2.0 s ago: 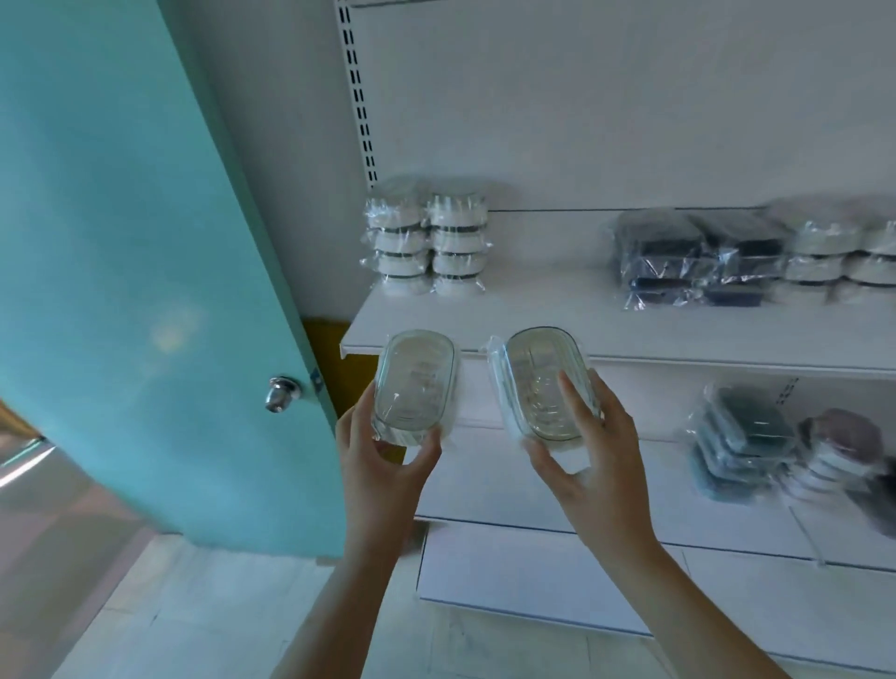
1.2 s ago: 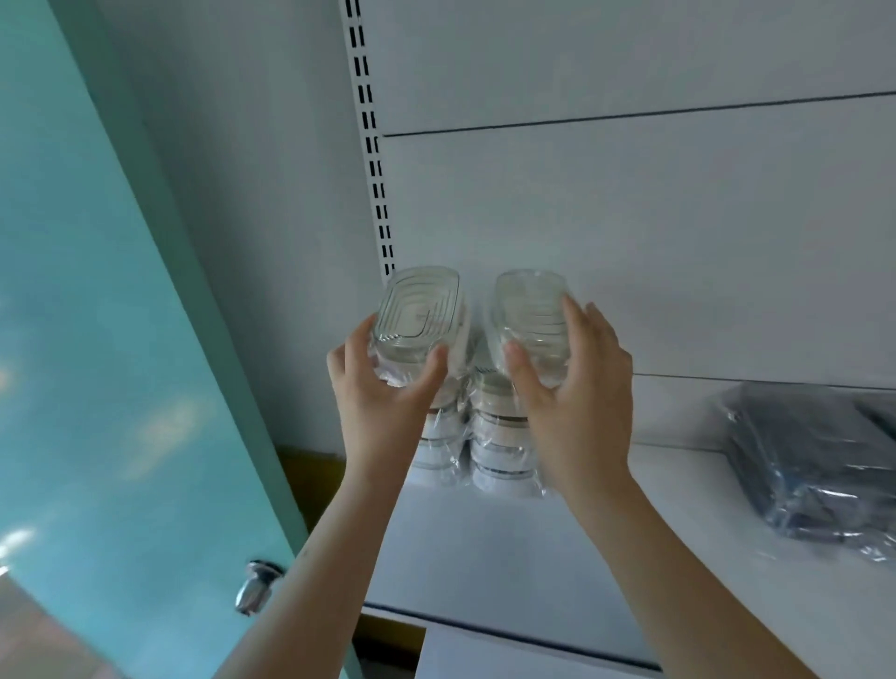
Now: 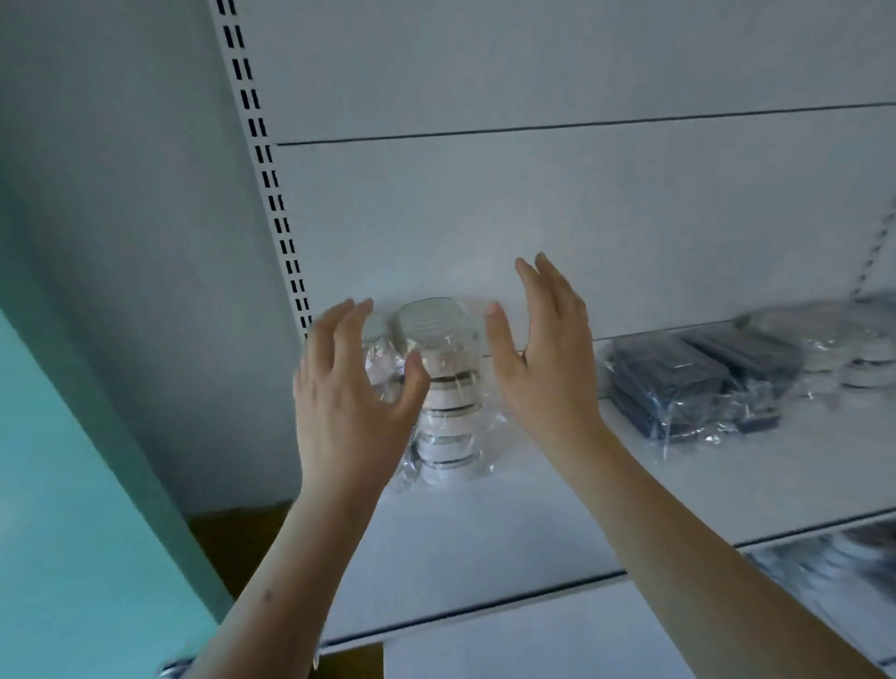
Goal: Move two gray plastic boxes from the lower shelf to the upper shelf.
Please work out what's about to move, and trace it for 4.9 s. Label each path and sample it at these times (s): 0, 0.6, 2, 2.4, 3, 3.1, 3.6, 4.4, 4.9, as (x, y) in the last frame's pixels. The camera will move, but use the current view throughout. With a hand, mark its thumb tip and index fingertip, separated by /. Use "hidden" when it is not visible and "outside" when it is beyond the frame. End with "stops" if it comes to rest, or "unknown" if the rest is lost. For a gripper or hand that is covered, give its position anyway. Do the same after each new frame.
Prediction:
gray plastic box: (790, 543) (790, 543) (766, 531) (759, 557) (708, 603) (719, 612) outside (570, 498) (542, 449)
gray plastic box: (755, 563) (755, 563) (755, 563) (755, 563) (756, 524) (772, 526) outside (697, 492) (628, 438)
left hand: (412, 352)/(372, 306) outside (764, 521)/(763, 544) (767, 559)/(754, 565) (726, 621)/(708, 626) (738, 630)/(717, 635) outside (614, 525)/(538, 523) (534, 504)/(534, 453)
right hand: (494, 303)/(520, 265) outside (810, 527)/(797, 522) (819, 524)/(816, 524) (759, 557)/(769, 516) (776, 563)/(786, 518) outside (696, 549)/(687, 453) (669, 492)/(637, 447)

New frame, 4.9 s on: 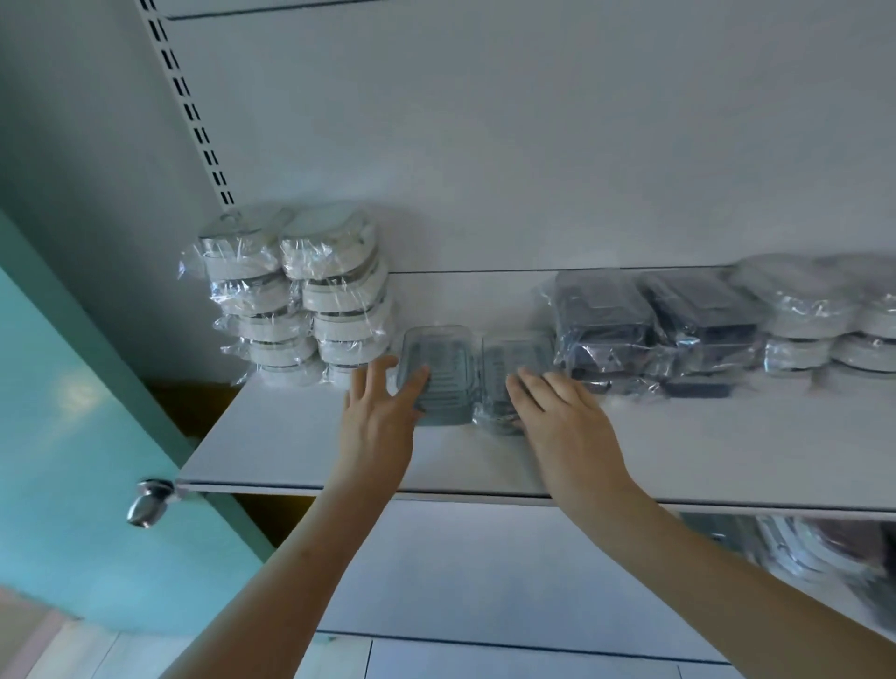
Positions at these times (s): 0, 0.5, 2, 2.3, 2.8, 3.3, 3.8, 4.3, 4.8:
gray plastic box: (438, 372) (431, 344) hidden hidden hidden hidden (443, 371) stops
gray plastic box: (515, 375) (505, 340) hidden hidden hidden hidden (508, 376) stops
gray plastic box: (717, 529) hidden (718, 517) (713, 516) (748, 520) (751, 537) (766, 648) (655, 655) (532, 308)
gray plastic box: (741, 576) (741, 576) (741, 576) (741, 576) (722, 547) (711, 565) outside outside (437, 297)
left hand: (407, 419)/(416, 373) (421, 399)/(420, 340) (675, 652)/(661, 625) (676, 646)/(662, 621) (738, 587)/(676, 540) (707, 603)/(650, 551) outside/(607, 641) outside/(402, 618) (467, 325)/(415, 283)
right hand: (548, 437)/(525, 386) (534, 437)/(529, 380) (693, 550)/(737, 512) (685, 541)/(721, 507) (741, 538)/(764, 517) (748, 558)/(767, 529) outside/(786, 619) outside/(699, 607) (521, 325)/(568, 272)

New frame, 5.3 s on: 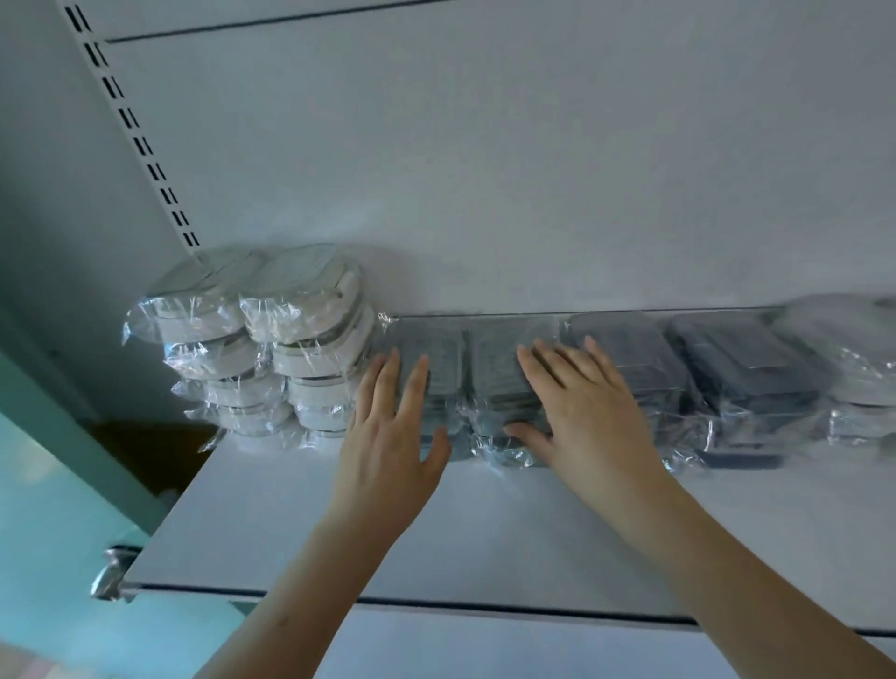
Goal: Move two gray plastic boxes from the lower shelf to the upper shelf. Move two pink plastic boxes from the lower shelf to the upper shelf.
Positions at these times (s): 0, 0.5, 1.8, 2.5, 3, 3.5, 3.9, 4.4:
pink plastic box: hidden hidden hidden (854, 573) outside outside outside outside
left hand: (438, 428)/(413, 363) (465, 424)/(444, 360) outside/(818, 661) outside/(854, 556) outside outside outside outside
right hand: (512, 433)/(538, 360) (504, 425)/(538, 329) (857, 599)/outside outside outside outside outside outside

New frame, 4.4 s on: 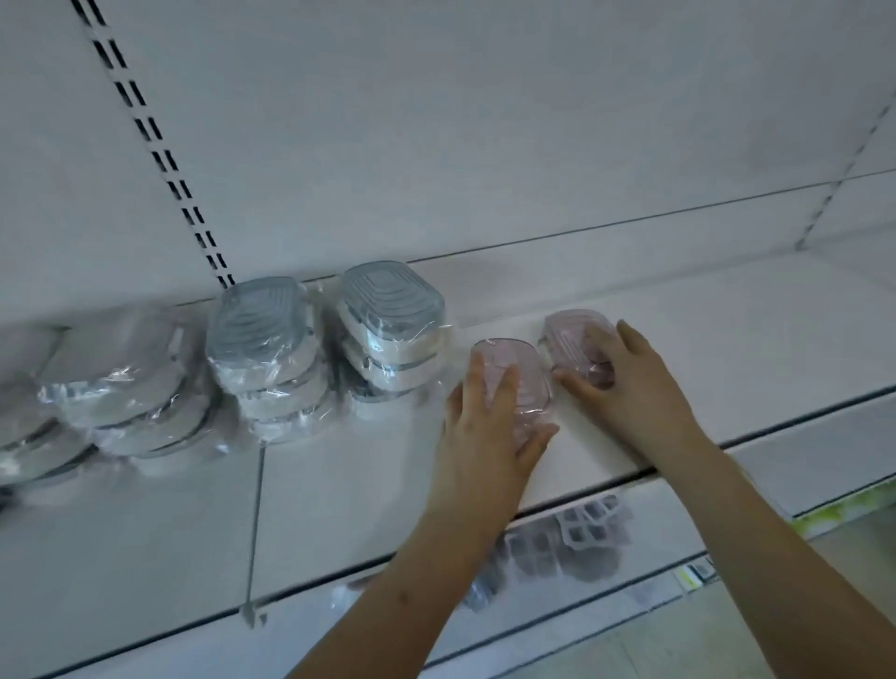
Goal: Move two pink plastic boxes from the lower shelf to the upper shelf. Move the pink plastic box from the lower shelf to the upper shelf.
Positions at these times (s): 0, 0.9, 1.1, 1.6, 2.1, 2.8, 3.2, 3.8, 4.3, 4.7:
pink plastic box: (581, 344) (520, 321) (519, 322) (517, 342) stops
pink plastic box: (510, 375) (452, 337) (453, 338) (453, 362) stops
pink plastic box: (360, 551) (360, 551) (360, 551) (360, 551) (360, 551) (375, 543) (432, 552) (449, 663) (657, 519) (607, 306)
pink plastic box: hidden hidden hidden hidden (328, 625) (328, 625) (353, 585) outside outside (521, 323)
left hand: (551, 423)/(510, 363) (473, 411)/(467, 363) (466, 384)/(457, 347) (472, 460)/(460, 404) outside (336, 666)/(311, 628) (394, 580)/(351, 550) outside outside/(354, 645) (522, 381)/(473, 300)
right hand: (555, 368)/(582, 331) (507, 354)/(516, 328) (506, 354)/(510, 329) (483, 335)/(495, 280) outside/(299, 666) (361, 566)/(388, 519) (417, 576)/(447, 533) outside/(465, 640) (622, 633)/(727, 495) (591, 346)/(611, 276)

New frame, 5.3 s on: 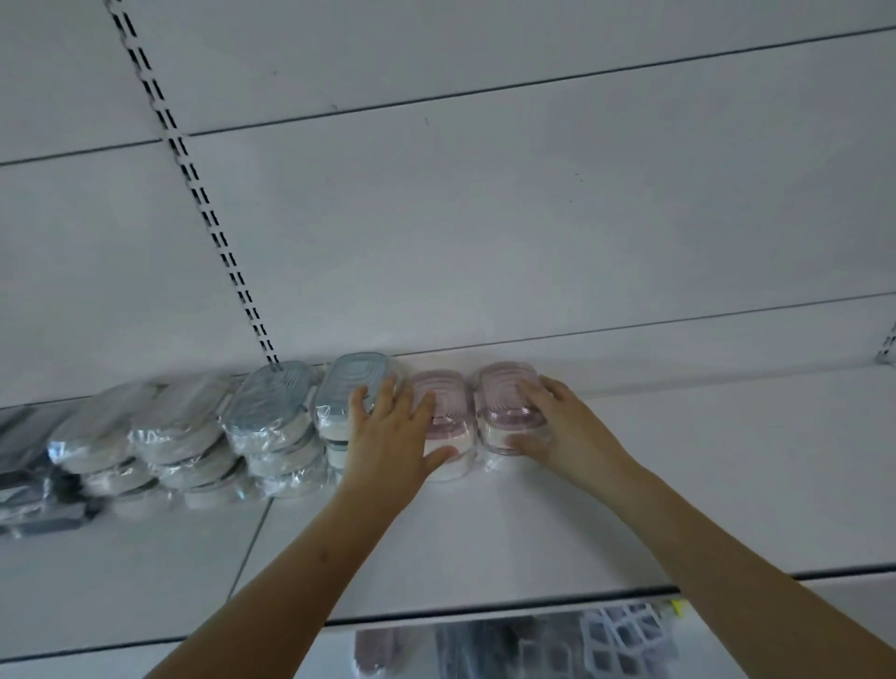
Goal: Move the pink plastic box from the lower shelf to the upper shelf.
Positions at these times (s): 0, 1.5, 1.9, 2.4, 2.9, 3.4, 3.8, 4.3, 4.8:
pink plastic box: (375, 650) (375, 650) (375, 650) (367, 637) outside outside (483, 504) (438, 360) (411, 382)
left hand: (454, 440)/(424, 390) outside outside outside outside outside (379, 542)/(388, 500) (383, 545)/(388, 488) (387, 540)/(385, 477)
right hand: (505, 442)/(516, 382) outside outside/(367, 632) (352, 662)/(370, 614) outside outside (460, 541)/(497, 456) (413, 379)/(450, 337) (340, 422)/(397, 349)

